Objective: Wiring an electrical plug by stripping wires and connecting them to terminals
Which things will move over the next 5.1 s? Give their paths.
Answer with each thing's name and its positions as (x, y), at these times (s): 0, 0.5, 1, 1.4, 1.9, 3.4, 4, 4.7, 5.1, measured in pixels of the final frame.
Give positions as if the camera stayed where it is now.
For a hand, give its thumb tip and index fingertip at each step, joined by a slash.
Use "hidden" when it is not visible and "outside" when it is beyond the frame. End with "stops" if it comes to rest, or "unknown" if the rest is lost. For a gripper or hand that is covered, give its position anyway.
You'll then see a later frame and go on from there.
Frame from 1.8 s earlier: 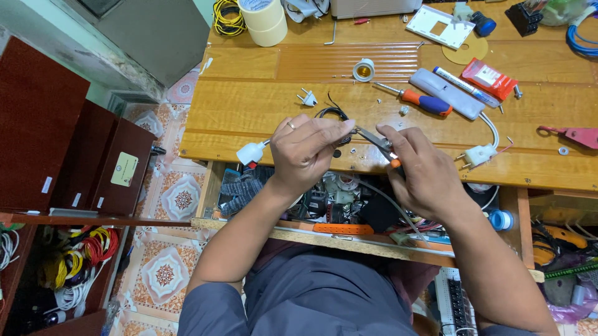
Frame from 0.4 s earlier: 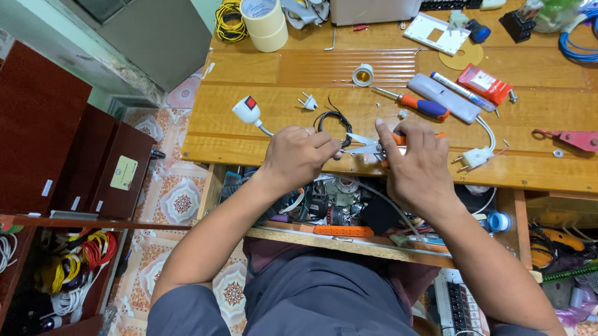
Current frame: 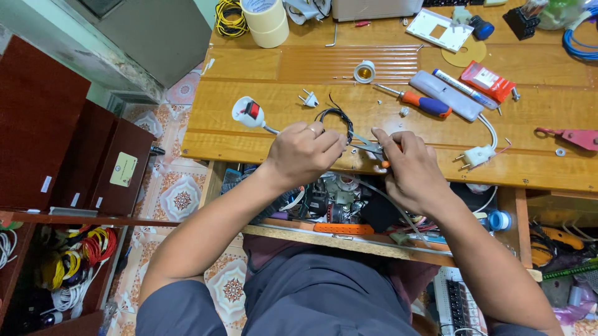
orange and black handled snips: (381, 150) (396, 149) (387, 151) (386, 150) (390, 142) (379, 146) (380, 146) (373, 153) (372, 156)
white lamp socket with red switch and flexible neck: (250, 113) (298, 111) (311, 110) (310, 111) (277, 107) (280, 162) (277, 156) (274, 166) (282, 158)
left hand: (341, 139)/(337, 142) (361, 156)/(364, 151) (357, 153)/(365, 151) (363, 143)/(367, 141) (359, 127)/(359, 120) (357, 138)/(358, 135) (356, 132)/(352, 132) (349, 128)/(348, 131) (352, 131)/(349, 133)
right hand: (394, 176)/(377, 132) (394, 169)/(386, 117) (390, 170)/(377, 122) (390, 171)/(375, 123) (391, 165)/(380, 116) (386, 157)/(378, 118) (385, 160)/(381, 119) (366, 169)/(366, 139) (359, 181)/(354, 161)

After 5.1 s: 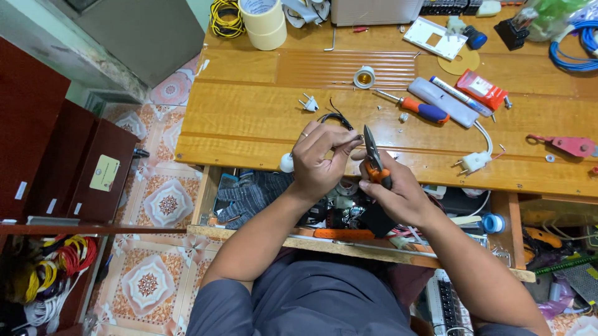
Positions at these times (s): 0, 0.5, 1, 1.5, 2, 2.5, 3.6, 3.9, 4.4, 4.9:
orange and black handled snips: (375, 161) (377, 158) (380, 149) (381, 159) (383, 156) (382, 160) (382, 160) (390, 160) (394, 159) (400, 153)
white lamp socket with red switch and flexible neck: (287, 163) (284, 161) (290, 177) (288, 167) (322, 149) hidden (308, 134) (305, 134) (299, 134) (272, 134)
left hand: (359, 136)/(356, 138) (355, 133)/(354, 134) (359, 139)/(355, 141) (364, 142)/(359, 144) (352, 135)/(349, 130) (353, 141)/(351, 136) (359, 152)/(358, 145) (347, 161)/(353, 160) (342, 154)/(349, 160) (351, 143)/(352, 151)
right hand: (362, 186)/(356, 165) (370, 176)/(369, 137) (383, 164)/(385, 124) (374, 173)/(372, 152) (372, 174)/(367, 148) (373, 174)/(367, 143) (379, 172)/(381, 135) (400, 169)/(392, 134) (420, 173)/(393, 133) (425, 163)/(408, 120)

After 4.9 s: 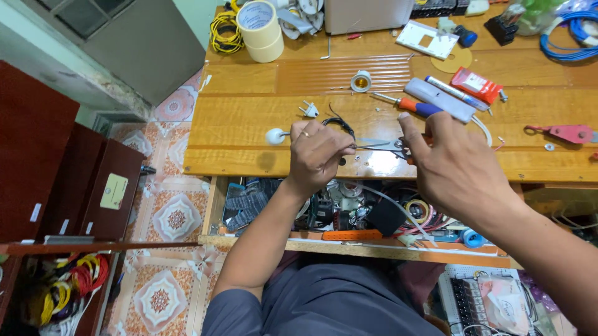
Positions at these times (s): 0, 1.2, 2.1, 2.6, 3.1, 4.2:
orange and black handled snips: (400, 147) (393, 152) (392, 155) (394, 161) (399, 158) (404, 167)
white lamp socket with red switch and flexible neck: (276, 136) (270, 148) (267, 141) (262, 143) (266, 140) (275, 134)
left hand: (352, 140)/(354, 147) (348, 135)/(350, 127) (348, 140)/(351, 142) (350, 139)/(354, 145) (353, 144)/(355, 151) (359, 156)/(363, 158)
right hand: (425, 155)/(405, 115) (401, 156)/(401, 138) (414, 164)/(410, 148) (409, 170)/(416, 158) (419, 169)/(416, 154) (430, 188)/(424, 166)

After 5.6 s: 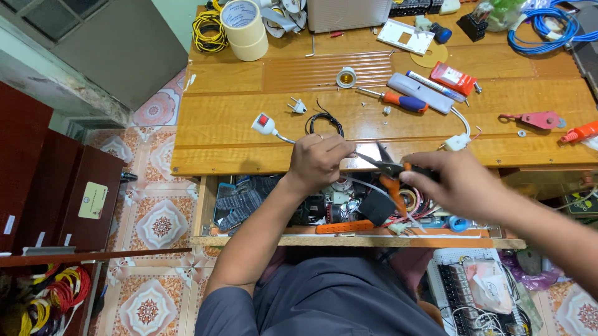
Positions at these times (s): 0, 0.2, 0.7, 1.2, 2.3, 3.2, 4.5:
orange and black handled snips: (392, 172) (392, 172) (398, 165) (394, 170) (401, 175) (404, 151) (396, 151)
white lamp socket with red switch and flexible neck: (265, 125) (268, 123) (280, 123) (274, 119) (298, 123) (277, 136) (277, 150)
left hand: (335, 148)/(352, 151) (339, 146)/(351, 154) (337, 164)/(352, 164) (340, 155)/(351, 160) (350, 174)/(361, 176) (341, 146)/(346, 144) (350, 147)/(353, 137)
right hand: (404, 177)/(403, 181) (404, 175)/(403, 189) (432, 187)/(407, 165) (406, 182)/(408, 170) (438, 191)/(411, 172) (419, 185)/(423, 159) (419, 178)/(408, 167)

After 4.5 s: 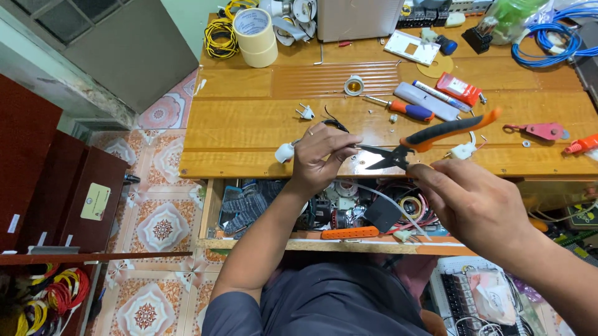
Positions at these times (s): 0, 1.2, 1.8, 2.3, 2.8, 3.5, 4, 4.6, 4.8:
orange and black handled snips: (402, 155) (400, 168) (397, 185) (400, 171) (393, 180) (399, 171) (387, 169) (394, 148) (393, 154)
white lamp socket with red switch and flexible neck: (285, 152) (274, 137) (282, 151) (271, 153) (277, 158) (277, 149) (282, 165) (287, 159) (289, 153)
left hand: (357, 151)/(360, 140) (360, 151)/(358, 161) (364, 172)/(363, 172) (356, 156)/(357, 163) (359, 159)/(360, 163) (343, 167)/(362, 164) (350, 147)/(360, 150) (342, 136)/(354, 143) (341, 136)/(350, 142)
right hand: (425, 182)/(413, 171) (410, 188)/(401, 206) (448, 201)/(409, 177) (408, 195)/(404, 177) (442, 185)/(406, 168) (447, 192)/(405, 164) (422, 186)/(397, 161) (387, 170)/(391, 158) (395, 175)/(398, 152)

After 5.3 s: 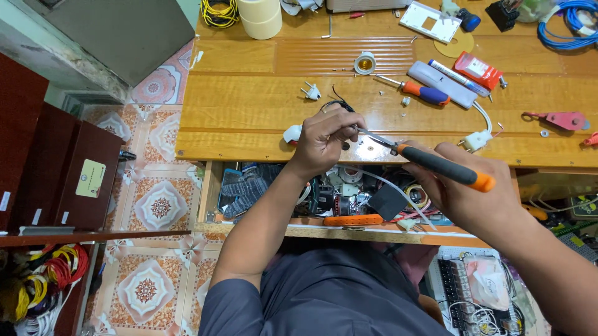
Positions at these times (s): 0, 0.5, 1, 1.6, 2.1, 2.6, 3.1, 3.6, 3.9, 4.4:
orange and black handled snips: (399, 148) (400, 148) (401, 150) (413, 149) (400, 153) (373, 145) (391, 150) (395, 153) (400, 152) (411, 149)
white lamp socket with red switch and flexible neck: (292, 134) (270, 127) (273, 137) (281, 132) (283, 143) (292, 162) (288, 149) (284, 137) (282, 129) (273, 124)
left hand: (351, 124)/(365, 128) (344, 134)/(363, 136) (347, 137)/(366, 138) (348, 148)/(370, 151) (358, 135)/(372, 136) (340, 116)/(353, 115) (342, 118)/(353, 119) (351, 123)/(360, 124) (358, 129)/(367, 126) (356, 132)/(368, 134)
right hand: (412, 170)/(439, 169) (420, 174)/(430, 156) (421, 176)/(406, 150) (432, 169)/(426, 152) (445, 181)/(408, 148) (379, 160)/(386, 134) (396, 164)/(393, 141) (414, 174)/(401, 143) (432, 184)/(410, 156) (414, 169)/(410, 185)

